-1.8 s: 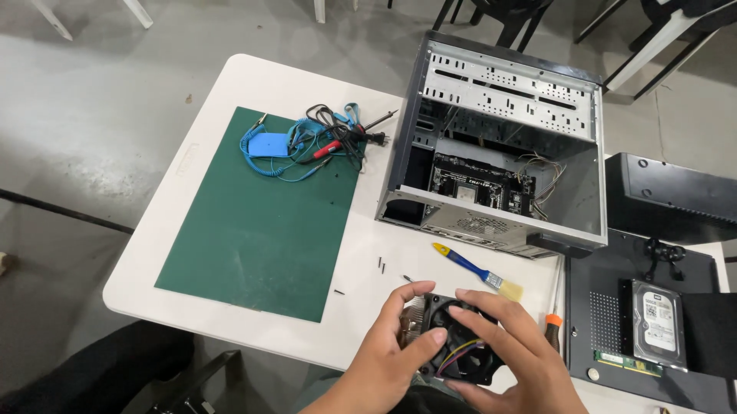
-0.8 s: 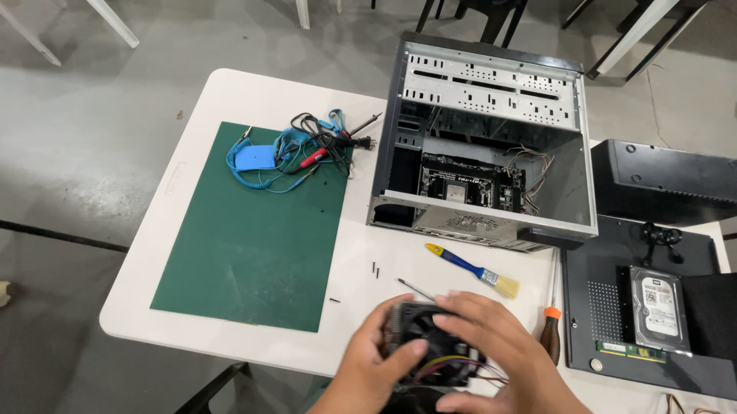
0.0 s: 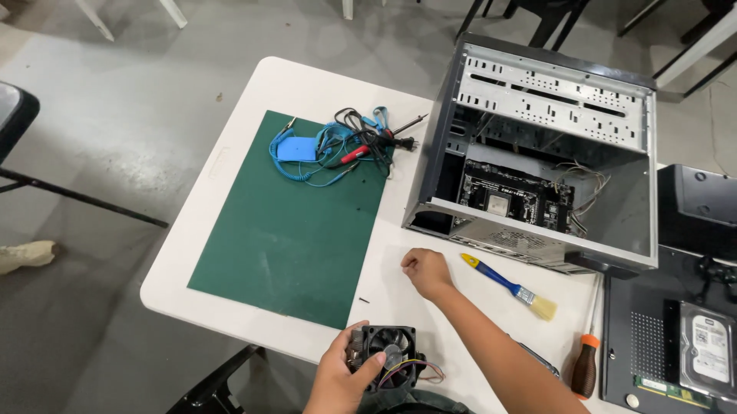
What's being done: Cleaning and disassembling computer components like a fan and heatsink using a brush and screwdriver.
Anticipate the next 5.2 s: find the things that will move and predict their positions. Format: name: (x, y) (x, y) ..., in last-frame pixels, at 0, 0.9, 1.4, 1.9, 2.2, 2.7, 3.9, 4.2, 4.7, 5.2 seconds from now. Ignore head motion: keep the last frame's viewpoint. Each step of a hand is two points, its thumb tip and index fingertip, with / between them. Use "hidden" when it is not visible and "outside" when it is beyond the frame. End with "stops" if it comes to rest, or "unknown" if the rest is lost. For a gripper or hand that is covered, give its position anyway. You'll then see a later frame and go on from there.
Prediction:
black CPU fan with heatsink: (386, 356) (469, 369) (447, 348) (462, 357) (461, 359) (476, 329) (494, 353) (498, 358) (503, 365) (503, 363)
long screwdriver with black and clear handle: (536, 358) (520, 344) (560, 391) outside outside outside outside outside outside outside
left hand: (381, 355)/(370, 324) (467, 360)/(464, 337) (446, 342)/(442, 313) (462, 351)/(455, 320) (465, 356)/(457, 324) (480, 349)/(466, 298) (500, 371)/(482, 322) (502, 372)/(491, 330) stops
right hand: (409, 269)/(404, 267) (509, 350)/(520, 326) outside/(581, 399) outside outside outside outside outside outside outside

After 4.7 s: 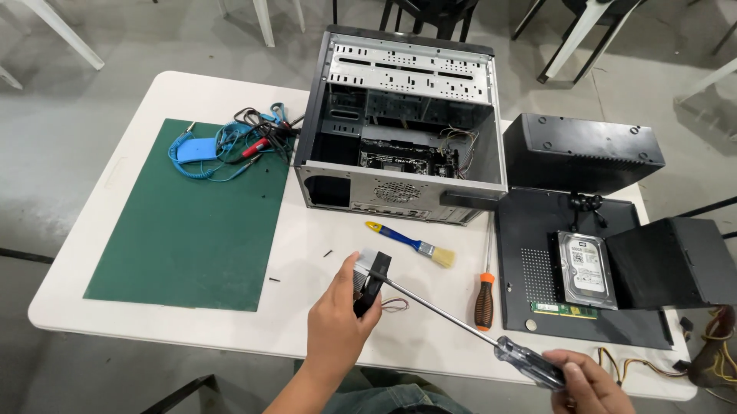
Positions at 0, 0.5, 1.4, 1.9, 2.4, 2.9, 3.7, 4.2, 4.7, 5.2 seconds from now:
black CPU fan with heatsink: (371, 282) (372, 281) (371, 286) (376, 287) (372, 290) (367, 294) (386, 276) (388, 301) (388, 299) (397, 301)
long screwdriver with black and clear handle: (499, 346) (508, 340) (504, 343) (515, 346) (502, 351) (489, 357) (503, 338) (494, 338) (495, 323) (486, 331)
left hand: (378, 292)/(355, 256) (379, 290)/(358, 254) (379, 299)/(357, 261) (384, 301)/(364, 261) (382, 301)/(361, 266) (375, 303)/(356, 269) (379, 267)/(370, 248) (389, 291)/(387, 273) (390, 289)/(386, 273) (395, 284)/(391, 275)
right hand: (562, 371)/(551, 355) (557, 379)/(566, 356) (573, 370)/(567, 355) (590, 377)/(583, 361) unknown

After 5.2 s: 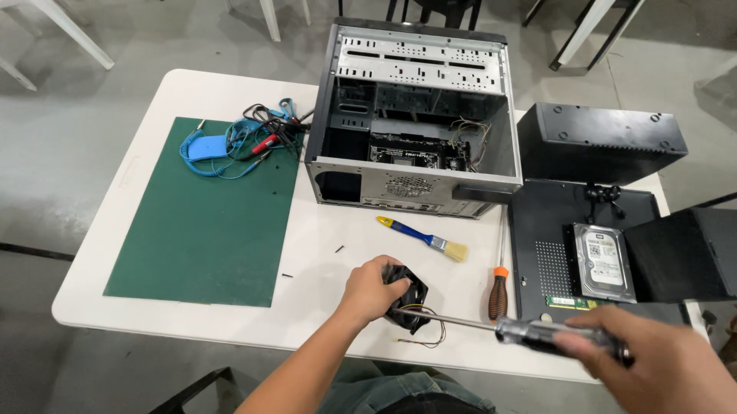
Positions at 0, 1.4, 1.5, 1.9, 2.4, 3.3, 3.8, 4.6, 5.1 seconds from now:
black CPU fan with heatsink: (407, 299) (384, 288) (384, 288) (384, 288) (384, 288) (384, 288) (384, 288) (389, 266) (389, 262)
long screwdriver with black and clear handle: (499, 329) (564, 343) (555, 337) (525, 333) (528, 333) (508, 342) (517, 324) (458, 273) (453, 270)
small dark screw: (287, 275) (287, 275) (287, 274) (322, 277) (381, 282) (377, 283) hidden hidden hidden
left hand: (405, 282)/(401, 273) (290, 280)/(292, 264) (284, 284)/(284, 269) (299, 280)/(308, 277) (371, 291)/(377, 287) (375, 292)/(376, 286) (387, 313)/(389, 287) (393, 292)/(390, 250) (393, 290)/(391, 249)
right hand: (560, 347)/(566, 326) (640, 352)/(629, 350) (633, 350)/(622, 344) (608, 349)/(594, 338) (618, 352)/(597, 341) (598, 379)/(587, 354) (601, 341)/(588, 332) (499, 270)/(506, 264) (489, 268)/(498, 261)

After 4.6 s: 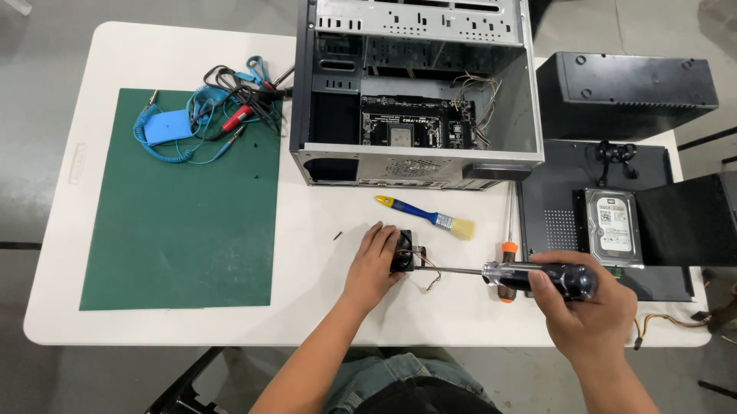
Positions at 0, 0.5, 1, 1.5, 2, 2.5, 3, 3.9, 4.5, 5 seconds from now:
long screwdriver with black and clear handle: (486, 273) (478, 268) (450, 266) (442, 260) (440, 259) (446, 266) (439, 256) (446, 261) (463, 265) (495, 268)
small dark screw: (337, 236) (337, 236) (337, 236) (337, 236) (337, 236) (337, 236) (337, 236) hidden hidden (370, 254)
left hand: (402, 274)/(397, 232) (402, 271)/(398, 230) (404, 273)/(399, 228) (403, 272)/(401, 227) (396, 288)/(391, 236) (394, 350)/(403, 349) (397, 270)/(389, 219) (347, 258)/(359, 236) (323, 260)/(329, 245) (358, 257)/(364, 256)
right hand: (536, 272)/(541, 262) (522, 267)/(530, 257) (458, 274)/(473, 246) (457, 279)/(450, 254) (436, 268)/(462, 246) (468, 272)/(454, 248) (457, 255)/(466, 243) (469, 262)/(464, 251) (483, 281)/(487, 262) (575, 282)/(594, 265)

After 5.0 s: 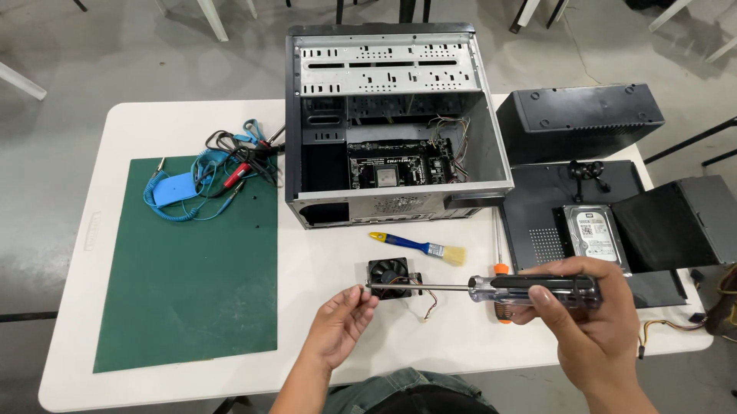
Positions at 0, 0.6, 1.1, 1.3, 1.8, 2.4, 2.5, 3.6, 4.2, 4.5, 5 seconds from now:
long screwdriver with black and clear handle: (472, 287) (479, 289) (493, 292) (497, 289) (502, 288) (505, 301) (498, 302) (456, 250) (431, 245) (424, 242) (418, 233)
small dark screw: (365, 287) (362, 288) (372, 292) (373, 291) (372, 288) (376, 302) (375, 306) hidden hidden hidden hidden
left hand: (354, 292)/(360, 290) (356, 290)/(362, 290) (367, 292)/(371, 292) (366, 293)/(371, 289) (366, 293)/(372, 294) (372, 307)/(376, 302) (374, 311)/(378, 305) (367, 305)/(352, 274) (372, 327)/(388, 285) (380, 343)/(393, 299) (378, 347)/(391, 324)
right hand: (541, 293)/(556, 275) (554, 296)/(568, 280) (573, 298)/(585, 280) (575, 289)/(587, 272) (586, 294)/(598, 274) (589, 305)/(600, 285) (577, 301)/(588, 282) (485, 247)/(495, 231) (427, 239)/(442, 209) (422, 233)/(444, 213) (433, 236)/(420, 216)

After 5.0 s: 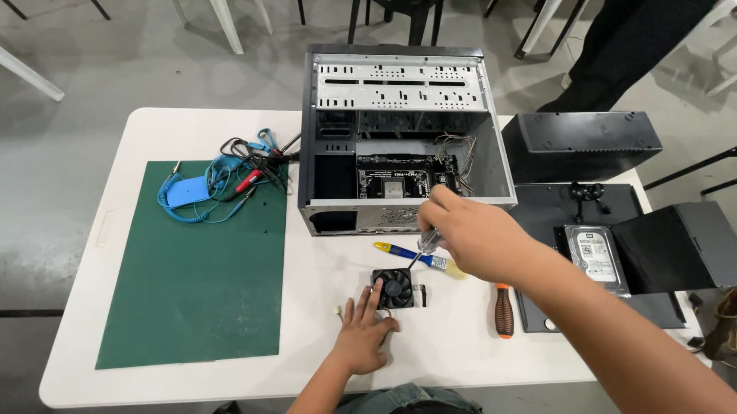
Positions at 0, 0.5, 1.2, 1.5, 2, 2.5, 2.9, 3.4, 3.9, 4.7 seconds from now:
long screwdriver with black and clear handle: (427, 244) (424, 248) (432, 247) (432, 256) (419, 251) (434, 253) (435, 255) (435, 256) (433, 262) (545, 296)
left hand: (381, 357)/(394, 335) (394, 355)/(397, 326) (393, 355)/(396, 326) (393, 354)/(396, 325) (393, 354)/(395, 327) (390, 352)/(395, 326) (391, 352)/(396, 325) (389, 353)/(394, 326) (388, 352)/(394, 326) (383, 318)/(378, 295)
right hand: (441, 247)/(430, 227) (426, 238)/(436, 221) (447, 245)/(428, 219) (431, 253)/(435, 228) (424, 249)/(420, 238) (428, 239)/(451, 227) (432, 246)/(452, 229) (450, 269)/(442, 240) (463, 264)/(455, 251) (582, 316)/(585, 315)

